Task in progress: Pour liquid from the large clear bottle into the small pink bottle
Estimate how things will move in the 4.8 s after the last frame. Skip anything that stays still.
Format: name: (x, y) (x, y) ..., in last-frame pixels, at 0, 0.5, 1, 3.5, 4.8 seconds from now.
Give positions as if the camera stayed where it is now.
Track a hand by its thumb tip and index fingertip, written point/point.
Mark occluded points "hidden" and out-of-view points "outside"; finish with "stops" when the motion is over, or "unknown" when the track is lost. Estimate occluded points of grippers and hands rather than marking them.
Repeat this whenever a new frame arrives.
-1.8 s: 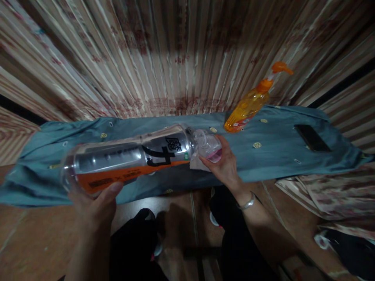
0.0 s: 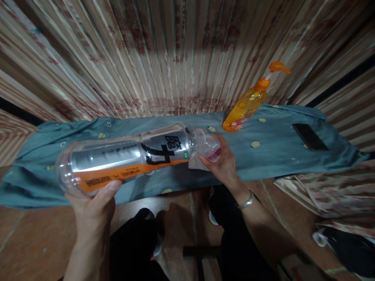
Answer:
large clear bottle with silver and orange label: (126, 158) (127, 157) (126, 157) (141, 156) (131, 154)

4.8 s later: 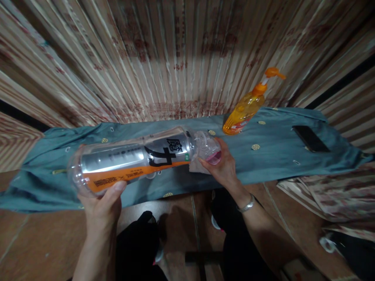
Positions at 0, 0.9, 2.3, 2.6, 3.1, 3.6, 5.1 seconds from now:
left hand: (128, 178)/(100, 153) (126, 178)/(103, 158) (131, 179)/(108, 157) (131, 179)/(107, 156) (130, 179)/(107, 156) (129, 179)/(106, 157) (129, 180)/(100, 154)

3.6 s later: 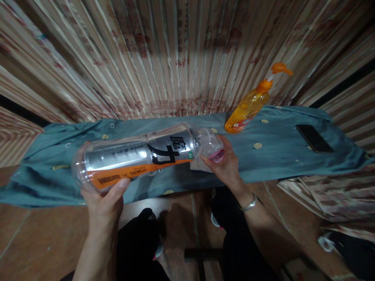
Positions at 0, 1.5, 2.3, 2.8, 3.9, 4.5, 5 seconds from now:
left hand: (130, 176)/(106, 152) (130, 177)/(101, 150) (129, 175)/(108, 159) (129, 174)/(111, 163) stops

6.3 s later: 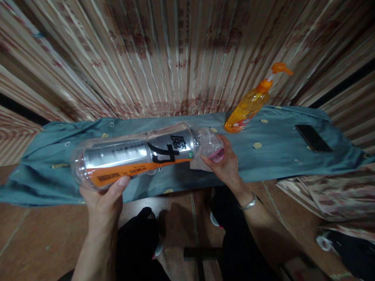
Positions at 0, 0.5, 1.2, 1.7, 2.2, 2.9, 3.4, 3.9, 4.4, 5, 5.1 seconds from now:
left hand: (132, 173)/(114, 159) (130, 173)/(113, 159) (132, 173)/(114, 161) (132, 173)/(115, 161) (129, 175)/(111, 163) (125, 176)/(114, 167) (127, 175)/(115, 167) (127, 175)/(112, 165) (127, 174)/(111, 162) stops

